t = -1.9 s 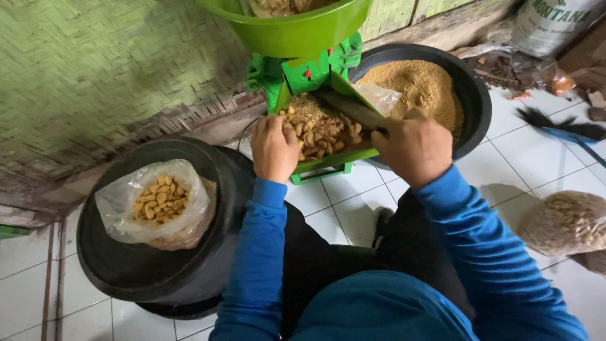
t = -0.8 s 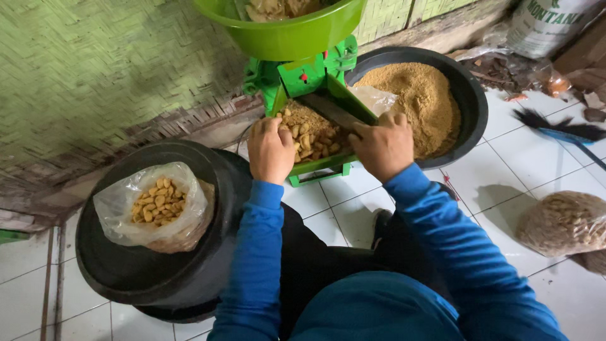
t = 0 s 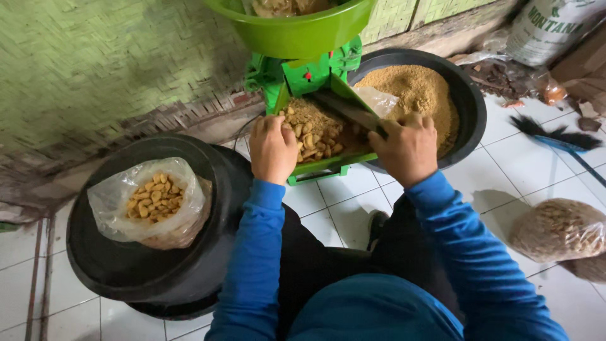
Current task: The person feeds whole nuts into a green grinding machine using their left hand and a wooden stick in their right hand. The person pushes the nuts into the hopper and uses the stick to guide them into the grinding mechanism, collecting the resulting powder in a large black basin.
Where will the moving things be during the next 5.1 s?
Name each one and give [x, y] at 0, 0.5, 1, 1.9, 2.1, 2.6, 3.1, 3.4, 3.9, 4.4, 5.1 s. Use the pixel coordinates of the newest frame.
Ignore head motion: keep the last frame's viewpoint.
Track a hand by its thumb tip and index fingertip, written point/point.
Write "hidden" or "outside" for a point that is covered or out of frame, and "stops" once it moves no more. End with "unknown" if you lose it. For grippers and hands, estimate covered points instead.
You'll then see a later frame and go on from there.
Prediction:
flat wooden stick: [354, 113] [417, 118] [445, 131] [480, 149] [480, 147] [463, 146] [457, 147] [458, 146] [457, 139] [459, 138] [454, 133]
left hand: [286, 128]/[282, 119] [318, 124]/[316, 118] [350, 125]/[347, 116] [355, 131]/[353, 130] [352, 148]/[348, 147] [344, 116]/[342, 115] [353, 141]/[356, 135] [351, 145]/[353, 138] [356, 137]/[354, 133] [341, 120]/[344, 112] [313, 114]/[317, 113]
right hand: [372, 134]/[382, 122] [458, 137]/[478, 128] unknown

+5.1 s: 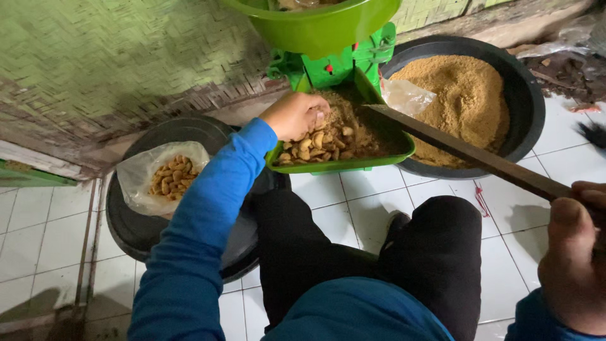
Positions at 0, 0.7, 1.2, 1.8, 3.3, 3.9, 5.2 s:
flat wooden stick: [469, 153] [463, 160] [465, 170] [450, 158] [372, 150] [360, 139] [361, 125]
left hand: [321, 114]/[327, 113] [313, 118]/[317, 116] [315, 120]/[318, 120] [315, 111]/[319, 105] [308, 129]/[300, 113] stops
right hand: [563, 235]/[569, 220] [548, 227]/[558, 215] [540, 229]/[557, 217] [527, 211]/[547, 200] [395, 186]/[402, 174] [378, 174]/[384, 159] [369, 149]/[373, 143]

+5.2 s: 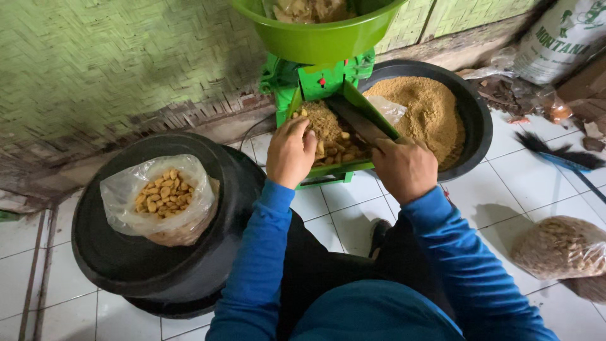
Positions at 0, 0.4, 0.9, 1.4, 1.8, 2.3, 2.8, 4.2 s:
flat wooden stick: [366, 128] [362, 129] [355, 124] [355, 123] [355, 122] [363, 128] [409, 130] [356, 125]
right hand: [376, 149]/[378, 143] [374, 151]/[374, 145] [365, 147]/[367, 142] [366, 145]/[372, 147] [365, 145]/[367, 142] [376, 148]/[376, 145] [449, 155]/[455, 145] [365, 145]/[371, 143]

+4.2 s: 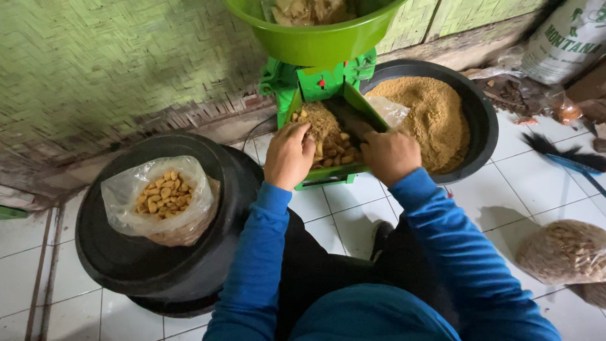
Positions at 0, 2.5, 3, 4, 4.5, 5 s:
flat wooden stick: [356, 125] [432, 119] [443, 122] [428, 129] [434, 132] [392, 139]
handful of tan nuts: hidden hidden hidden [269, 118] [320, 112] [301, 131]
left hand: [310, 137]/[307, 123] [194, 194]/[174, 181] [173, 187]/[165, 186] [268, 89]/[265, 105] [336, 78]/[324, 96] [319, 123]/[307, 127]
right hand: [365, 145]/[371, 143] [537, 191]/[521, 190] [545, 177]/[523, 179] [514, 168]/[505, 171] [524, 176]/[516, 176] [417, 170]/[423, 159]

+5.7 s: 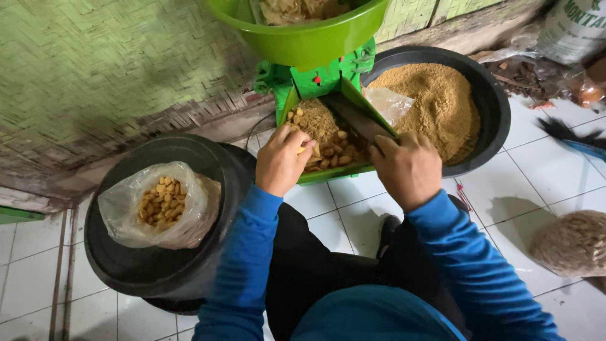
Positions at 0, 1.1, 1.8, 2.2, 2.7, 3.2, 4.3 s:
flat wooden stick: [363, 123] [348, 118] [363, 124] [411, 148] [422, 169] [420, 165] [366, 133]
handful of tan nuts: [300, 150] [299, 147] [297, 148] [296, 146] [323, 97] [315, 110] [293, 140]
left hand: [314, 143]/[305, 142] [311, 144]/[306, 141] [308, 144]/[304, 139] [307, 143]/[303, 137] [338, 97]/[331, 95] [325, 111]/[319, 105] [305, 135]/[298, 127]
right hand: [373, 149]/[379, 140] [357, 142]/[366, 140] [383, 151]/[387, 142] [449, 182]/[461, 167] [461, 197]/[471, 185] [450, 200]/[459, 184] [383, 163]/[385, 153]

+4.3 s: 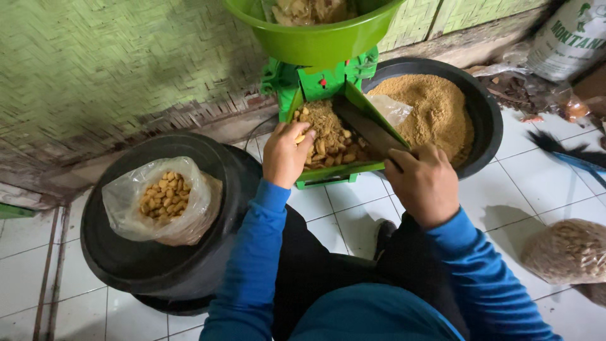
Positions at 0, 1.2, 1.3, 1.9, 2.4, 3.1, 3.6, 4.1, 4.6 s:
flat wooden stick: [373, 133] [355, 122] [355, 123] [365, 123] [432, 140] [444, 152] [432, 156] [441, 170] [434, 163]
handful of tan nuts: [300, 138] [300, 139] [301, 139] [300, 139] [302, 140] [302, 141] [301, 137] [355, 113] [306, 134]
left hand: [312, 133]/[306, 125] [313, 135]/[306, 127] [313, 135]/[306, 127] [311, 135]/[306, 128] [313, 136]/[307, 130] [312, 137]/[307, 132] [314, 135]/[309, 128] [370, 116]/[363, 106] [319, 130]/[314, 122]
right hand: [388, 162]/[391, 152] [365, 147]/[370, 138] [365, 147]/[371, 137] [382, 147]/[386, 137] [464, 148]/[477, 138] [493, 148]/[505, 147] [472, 165]/[485, 154] [486, 192]/[496, 179] [470, 194]/[481, 177]

